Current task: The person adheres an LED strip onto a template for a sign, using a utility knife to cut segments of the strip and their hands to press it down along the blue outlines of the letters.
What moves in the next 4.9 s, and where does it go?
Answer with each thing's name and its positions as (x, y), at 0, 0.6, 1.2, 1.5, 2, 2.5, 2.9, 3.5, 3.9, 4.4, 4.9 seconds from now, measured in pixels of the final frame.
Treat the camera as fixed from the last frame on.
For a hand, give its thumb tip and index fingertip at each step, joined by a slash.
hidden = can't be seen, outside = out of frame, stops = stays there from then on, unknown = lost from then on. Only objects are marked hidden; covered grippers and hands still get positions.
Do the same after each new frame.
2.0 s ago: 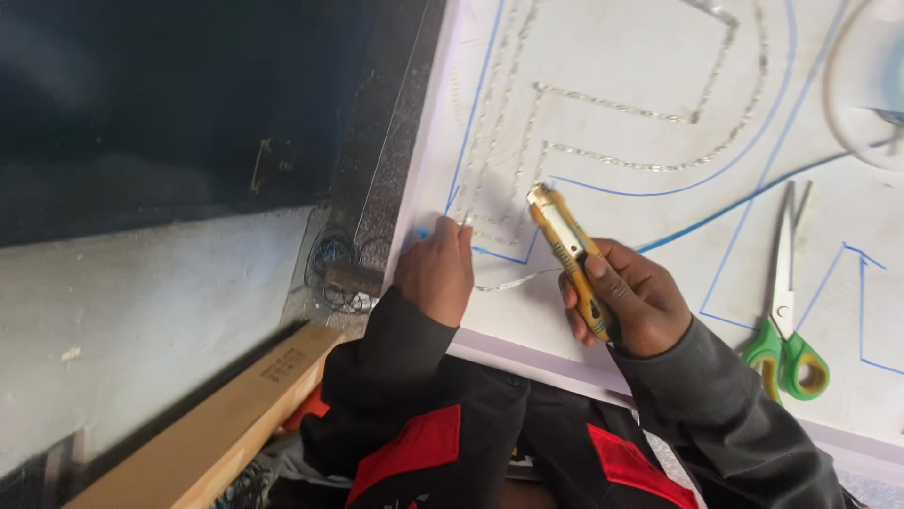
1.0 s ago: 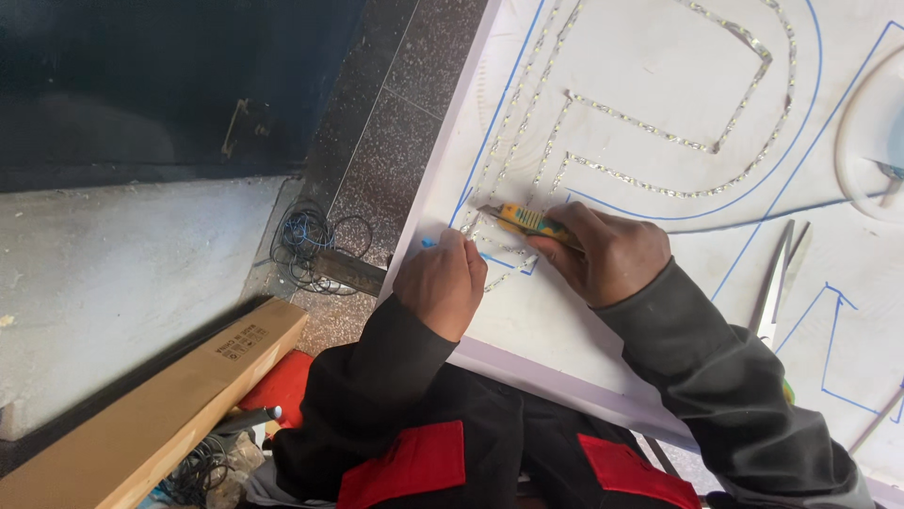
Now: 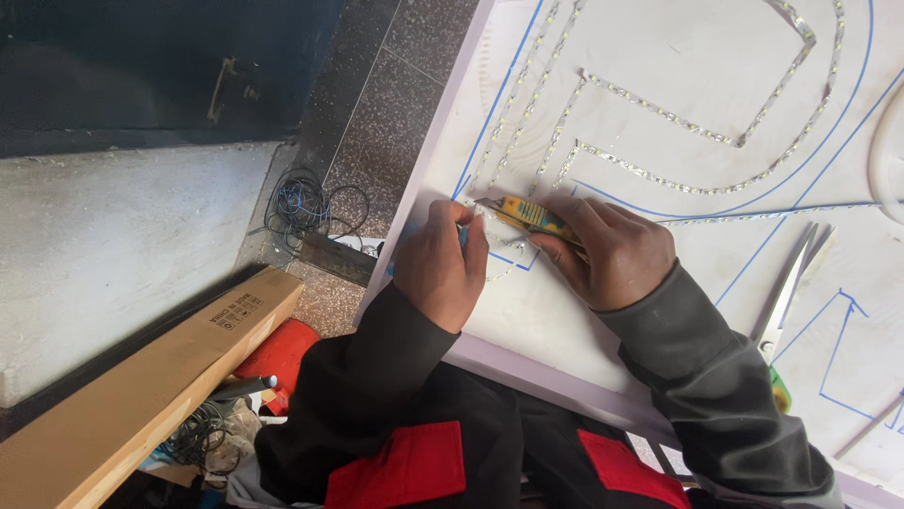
yellow utility knife: (540, 221) (525, 225) (526, 229) (524, 229) (517, 234) (517, 236) (519, 238) (629, 211) (631, 227) stops
loose LED strip with blue backing: (500, 274) (498, 280) (497, 281) (495, 283) (497, 281) (497, 285) (493, 286) (497, 309) (483, 304) (485, 296) (479, 251)
left hand: (476, 221)/(464, 214) (471, 217)/(462, 218) (473, 219)/(460, 223) (471, 218)/(459, 225) (471, 218)/(458, 227) (469, 221)/(457, 226) (464, 224)/(454, 229) (465, 265)/(457, 264) (464, 263)/(460, 263) (464, 264)/(461, 267) (471, 257)/(476, 253)
right hand: (534, 233)/(543, 202) (534, 234)/(526, 195) (528, 226)/(524, 187) (530, 231)/(527, 191) (519, 235)/(524, 196) (522, 239)/(527, 199) (526, 240)/(528, 199) (600, 217)/(637, 167) (476, 226)/(473, 175) (499, 225)/(468, 187) (509, 227)/(484, 186)

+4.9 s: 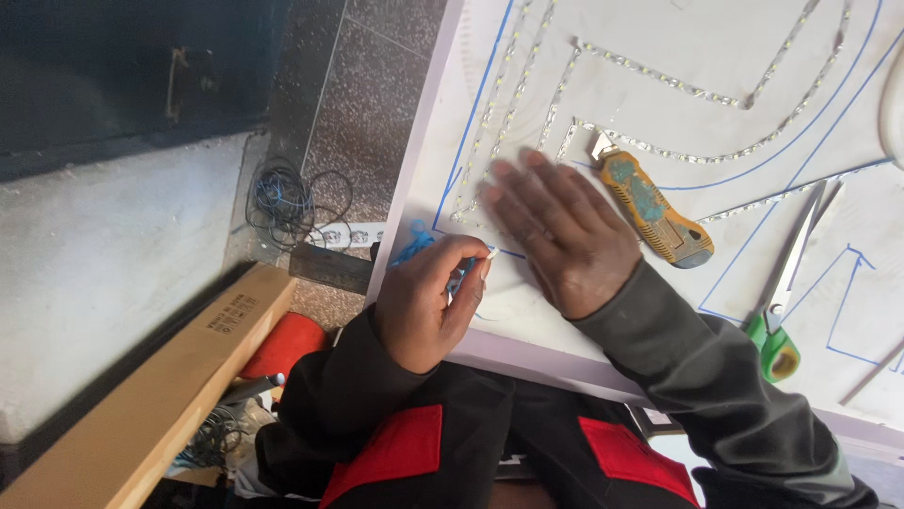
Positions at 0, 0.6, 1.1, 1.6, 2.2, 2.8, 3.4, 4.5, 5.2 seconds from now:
loose LED strip with blue backing: (487, 257) (526, 307) (562, 303) (565, 307) (577, 321) (565, 318) (562, 321) (566, 333) (547, 344)
left hand: (480, 266)/(485, 259) (502, 279)/(514, 272) (515, 281)/(527, 277) (515, 282)/(526, 278) (543, 285)/(546, 282) (533, 274)/(538, 269) (532, 279)/(535, 270) (532, 293)/(536, 286) (518, 300)/(526, 302)
right hand: (519, 231)/(488, 189) (548, 147)/(579, 68) (706, 52)/outside (708, 38)/outside (769, 80)/outside (881, 123)/outside outside (833, 102)/(902, 23) (642, 19)/outside

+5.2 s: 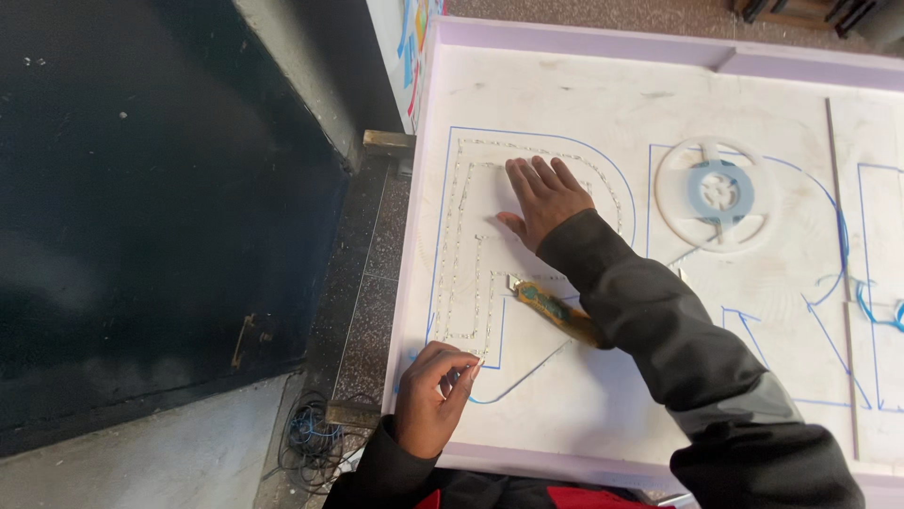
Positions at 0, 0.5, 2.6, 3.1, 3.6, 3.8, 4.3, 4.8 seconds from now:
yellow utility knife: (559, 311) (559, 311) (559, 311) (559, 311) (559, 311) (549, 310) (525, 374) (558, 375)
loose LED strip with blue backing: (501, 396) (488, 367) (612, 290) (591, 306) (543, 384) (536, 385) (541, 385) (585, 387)
left hand: (472, 368)/(478, 368) (458, 356)/(461, 346) unknown
right hand: (499, 215)/(512, 164) (482, 301)/(477, 247) (591, 283)/(590, 283) (574, 301)/(571, 297) (556, 386)/(542, 363) (568, 340)/(592, 295) (570, 423)/(571, 371) (699, 403)/(724, 383)

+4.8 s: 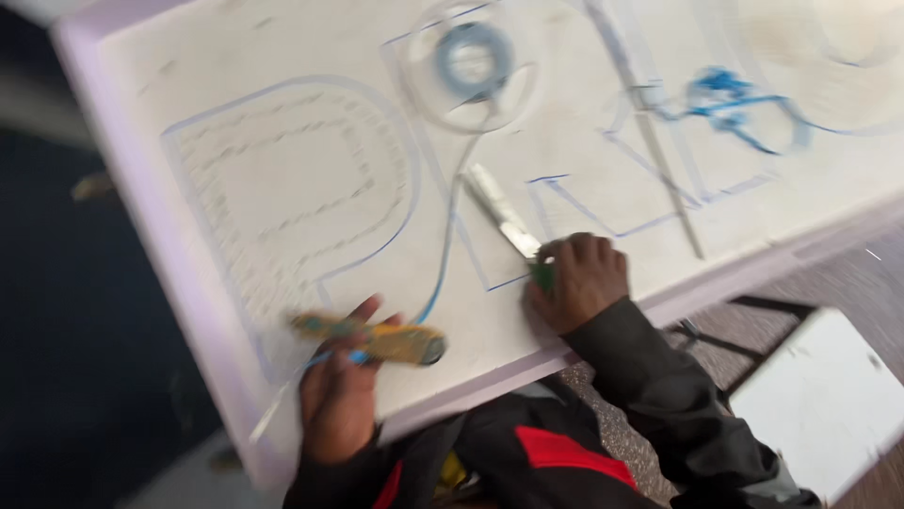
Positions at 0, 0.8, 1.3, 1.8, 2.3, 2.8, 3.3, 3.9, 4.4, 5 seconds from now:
yellow utility knife: (371, 336) (414, 388) (509, 338) (635, 263) (680, 275) (669, 262) (672, 230) (685, 208) (692, 201) (866, 85)
green-handled scissors: (528, 247) (674, 236) (793, 117) (827, 7) (865, 25) stops
white plastic LED strip reel: (472, 62) (472, 62) (472, 62) (472, 62) (502, 54) (518, 58) outside outside stops
loose LED strip with blue backing: (353, 356) (441, 347) (505, 297) (575, 232) (618, 225) (613, 222) (634, 196) (587, 254) (661, 243) (709, 248)
left hand: (344, 358)/(366, 341) (430, 376)/(459, 369) (488, 341)/(515, 332) (559, 296)/(578, 278) (591, 312)/(607, 288) (570, 299)/(589, 280) (567, 275)/(585, 258) (578, 254)/(598, 238) (641, 240)/(656, 243) (670, 332)/(693, 324)
right hand: (537, 284)/(551, 255) (703, 207)/(682, 217) (771, 135)/(785, 127) (801, 33)/(840, 15) (547, 136)/(513, 65) (538, 129)/(505, 64) (609, 87)/(605, 19) (667, 234)/(656, 241) (679, 193)/(658, 182) (753, 5)/outside

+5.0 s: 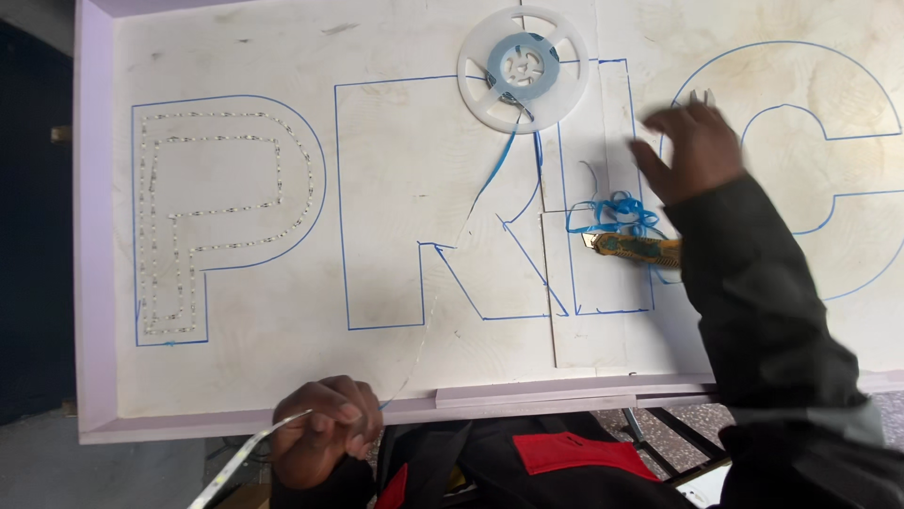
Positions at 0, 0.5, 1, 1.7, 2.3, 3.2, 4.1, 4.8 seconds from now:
white plastic LED strip reel: (523, 68) (516, 72) (565, 132) (606, 112) (497, 145) (570, 157) (614, 168) (570, 188)
loose LED strip with blue backing: (417, 353) (382, 333) (416, 282) (305, 362) (423, 269) (423, 322) (341, 302) (428, 308)
left hand: (327, 418)/(356, 419) (230, 485)/(245, 469) (354, 364)/(376, 350) (129, 408)/(106, 445) (469, 261)/(456, 227) (409, 331)/(433, 334) (254, 362)/(252, 324) (452, 313)/(455, 312)
right hand: (631, 144)/(644, 127) (539, 96)/(562, 75) (583, 125)/(612, 86) (667, 53)/(669, 65) (601, 104)/(575, 119) (630, 186)/(591, 141) (640, 201)/(640, 236) (586, 222)/(582, 203)

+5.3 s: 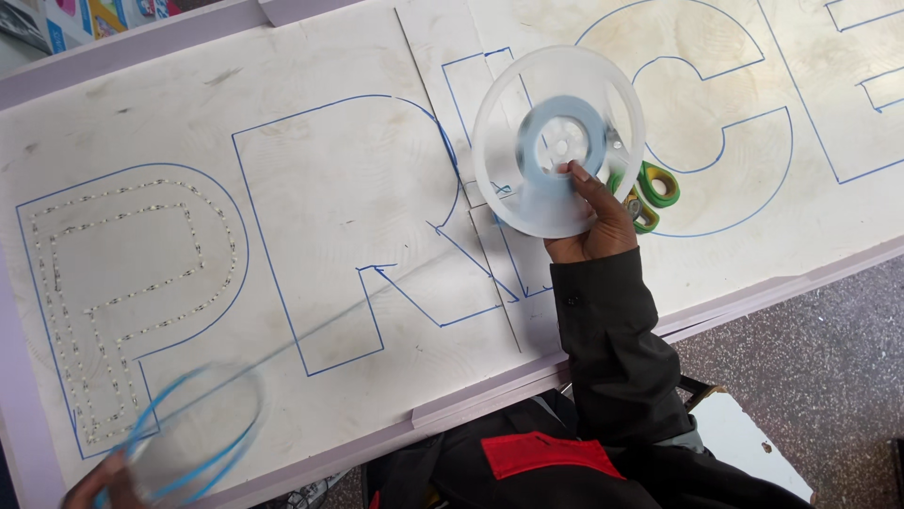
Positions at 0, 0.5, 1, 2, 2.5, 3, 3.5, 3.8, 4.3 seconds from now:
yellow utility knife: (636, 211) (636, 211) (636, 211) (636, 211) (636, 211) (636, 211) (636, 211) (678, 172) (721, 175)
green-handled scissors: (646, 177) (646, 177) (646, 177) (646, 177) (646, 177) (646, 177) (646, 177) (748, 67) (756, 140)
white plastic LED strip reel: (561, 141) (538, 153) (435, 202) (486, 176) (548, 99) (679, 42) outside outside outside
loose LED strip with blue backing: (233, 389) (258, 367) (297, 333) (262, 386) (338, 363) (385, 282) (421, 277) (411, 294) (407, 289)
right hand: (575, 172)/(574, 162) (557, 178)/(554, 170) (488, 226)/(483, 212) (528, 179)/(523, 179) (566, 110)/(555, 108) (675, 59)/(657, 63) (633, 35)/(660, 52) (574, 225)/(585, 148) (625, 228)/(640, 210)

